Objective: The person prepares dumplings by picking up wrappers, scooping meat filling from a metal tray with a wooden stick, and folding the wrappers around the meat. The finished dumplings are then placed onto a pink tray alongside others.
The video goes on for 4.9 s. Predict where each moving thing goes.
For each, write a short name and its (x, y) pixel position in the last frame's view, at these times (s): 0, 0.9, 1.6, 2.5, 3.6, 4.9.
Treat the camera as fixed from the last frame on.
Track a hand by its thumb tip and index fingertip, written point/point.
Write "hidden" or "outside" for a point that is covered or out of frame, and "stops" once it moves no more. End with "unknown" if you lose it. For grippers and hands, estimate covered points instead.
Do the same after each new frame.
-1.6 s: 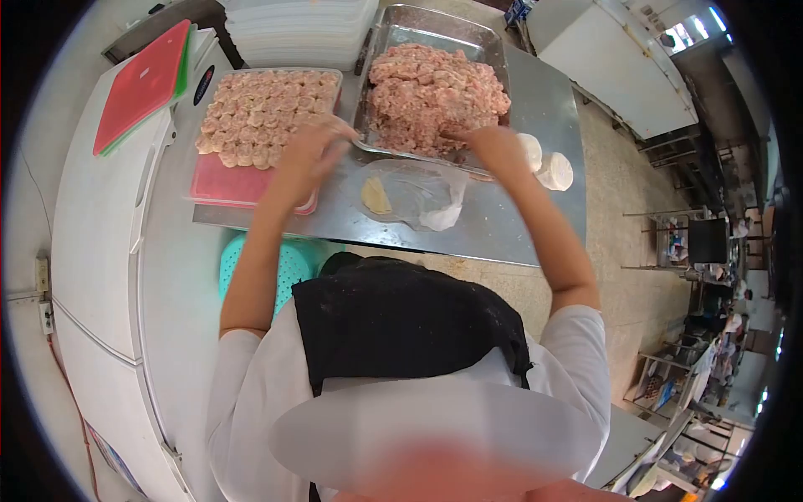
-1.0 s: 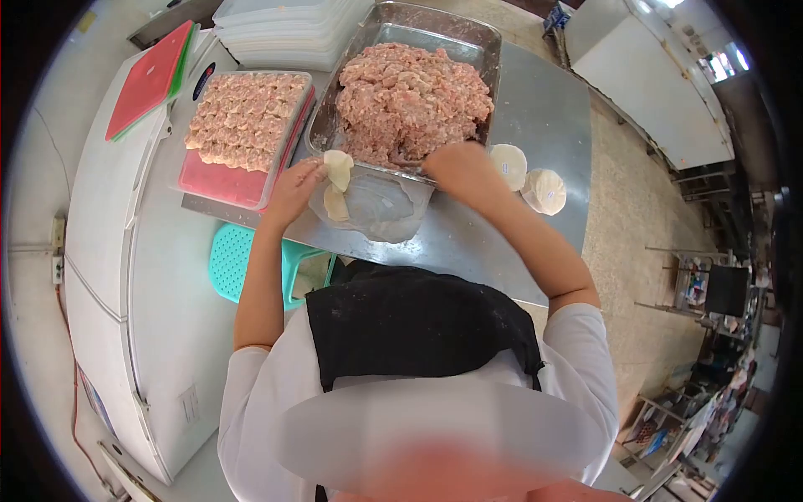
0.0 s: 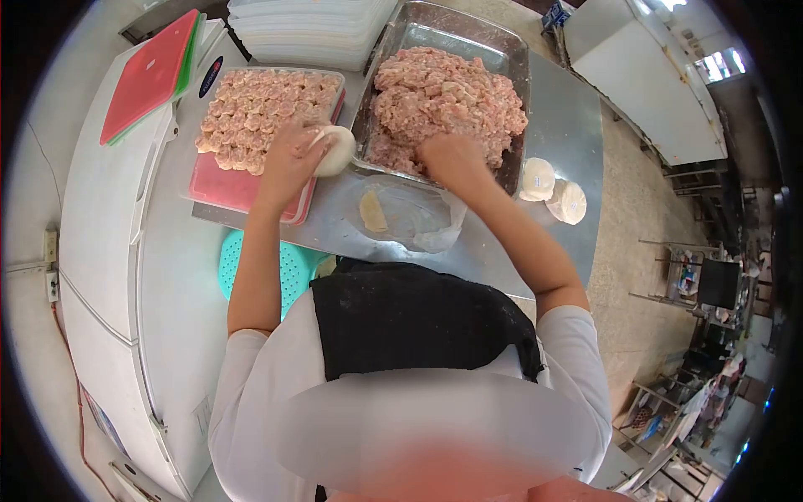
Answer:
wooden filling stick: (406, 153) (425, 150) (412, 162) (446, 164) (526, 130) (490, 163)
round dumpling wrapper: (333, 151) (340, 112) (361, 186) (346, 107) (460, 115) (417, 140)
left hand: (322, 139)/(324, 129) (329, 100)/(339, 95) (357, 183)/(366, 169) (301, 92)/(343, 82) (448, 95)/(449, 81) (438, 161)/(422, 130)
right hand: (434, 159)/(439, 160) (446, 169)/(450, 183) (430, 171)/(437, 170) (468, 173)/(476, 169) (556, 163)/(548, 143) (520, 189)/(517, 169)

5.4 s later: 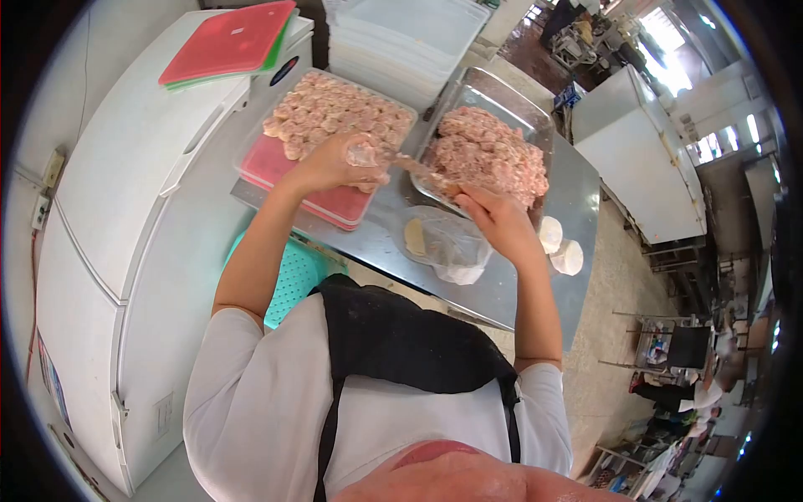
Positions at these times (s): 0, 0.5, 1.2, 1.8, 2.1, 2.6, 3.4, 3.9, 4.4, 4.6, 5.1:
wooden filling stick: (424, 173) (465, 196) (504, 209) (522, 225) (503, 223) (485, 195) (520, 187) (533, 197) (502, 202) (460, 208) (500, 175)
round dumpling wrapper: (364, 153) (275, 143) stops
round dumpling wrapper: (415, 237) (415, 237) (415, 237) (424, 241) (419, 225) (424, 215) (472, 175) (489, 172) (454, 131) (424, 136) (466, 147)
left hand: (382, 178)/(370, 150) (279, 155)/(269, 124) (372, 193)/(380, 172) (430, 240)/(434, 233) (423, 227)/(423, 219) (424, 209)/(422, 204) (477, 154)/(483, 160) (482, 139)/(502, 150) (477, 140)/(470, 117) (446, 146)/(441, 115) (486, 173)/(478, 151)
right hand: (461, 202)/(459, 188) (470, 230)/(466, 221) (519, 220)/(522, 223) (543, 232)/(543, 235) (522, 235)/(521, 236) (491, 202)/(496, 206) (529, 203)/(513, 205) (553, 221)/(550, 212) (525, 211)/(526, 213) (481, 218)/(482, 219) (517, 196)/(508, 193)

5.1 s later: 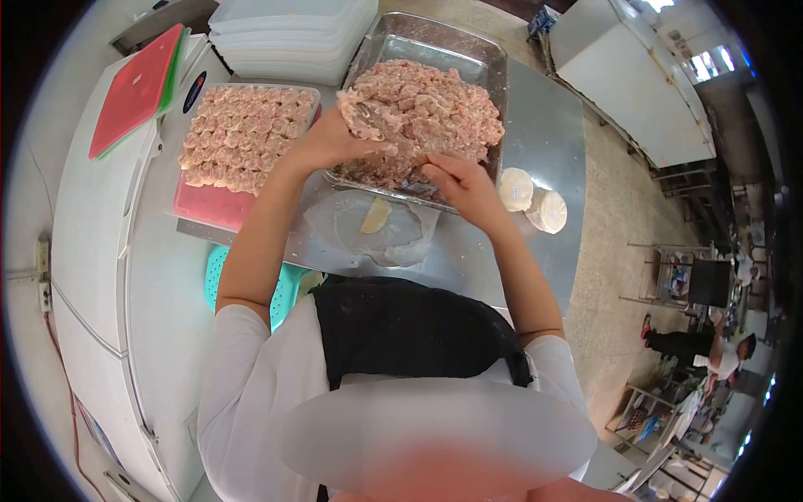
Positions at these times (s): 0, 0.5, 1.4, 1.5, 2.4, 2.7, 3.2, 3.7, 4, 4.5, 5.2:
wooden filling stick: (401, 146) (452, 161) (486, 147) (468, 153) (457, 169) (379, 169) (363, 175) (339, 179) (342, 184) (344, 195) (476, 166)
round dumpling wrapper: (363, 119) (400, 136) (421, 134) (420, 132) (367, 161) (258, 156) (175, 176) (178, 175) (174, 179) (187, 174) (182, 177)
left hand: (381, 150)/(372, 122) (403, 163)/(405, 134) (437, 147)/(425, 126) (442, 151)/(428, 135) (394, 181)/(389, 147) (280, 182)/(276, 146) (177, 181)/(165, 163) (173, 181)/(167, 163) (174, 186)/(168, 164) (188, 186)/(181, 161) (369, 225)/(375, 213)
right hand: (429, 168)/(421, 164) (478, 184)/(472, 173) (519, 169)/(517, 155) (493, 173)/(487, 159) (490, 191)/(486, 175) (396, 188)/(395, 166) (375, 219)/(370, 209) (346, 225)/(346, 214) (348, 232)/(348, 220) (351, 238)/(351, 226) (503, 180)/(503, 182)

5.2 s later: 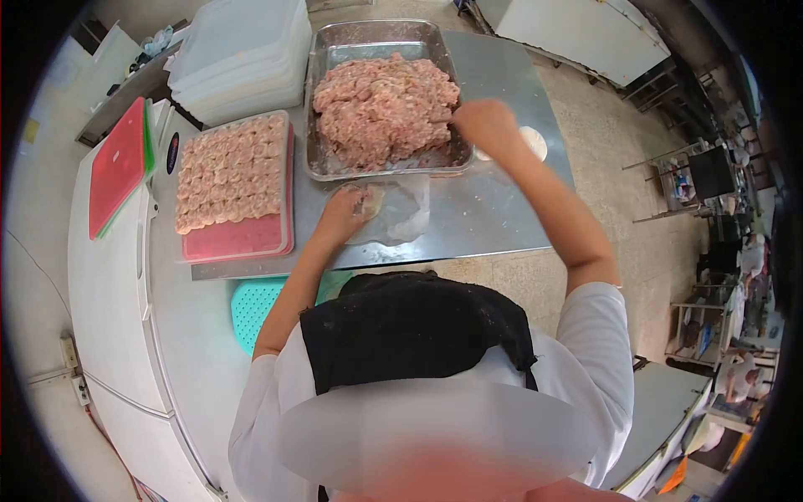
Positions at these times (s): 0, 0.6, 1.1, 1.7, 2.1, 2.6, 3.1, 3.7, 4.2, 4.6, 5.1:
wooden filling stick: (442, 120) (441, 148) (442, 158) (418, 161) (411, 109) (419, 120) (463, 92) (448, 109) (462, 99) (451, 110) (444, 138)
round dumpling wrapper: (373, 201) (397, 194) (392, 222) (325, 176) (356, 117) (362, 123) (390, 104) (391, 121) (386, 108) (383, 121) (401, 119)
left hand: (368, 209)/(370, 197) (388, 188)/(392, 181) (395, 212)/(393, 205) (313, 154)/(321, 148) (346, 121)/(353, 99) (324, 105)/(357, 90) (365, 92)/(381, 80) (416, 123)/(408, 109) (409, 117)/(399, 73) (398, 126)/(389, 87) (417, 128)/(422, 76)
right hand: (469, 123)/(470, 125) (463, 157)/(463, 158) (466, 161)/(465, 161) (434, 160)/(442, 165) (421, 119)/(409, 132) (453, 134)/(450, 126) (489, 102)/(478, 95) (482, 118)/(475, 110) (488, 122)/(481, 117) (476, 125)/(469, 115) (470, 149)/(463, 163)

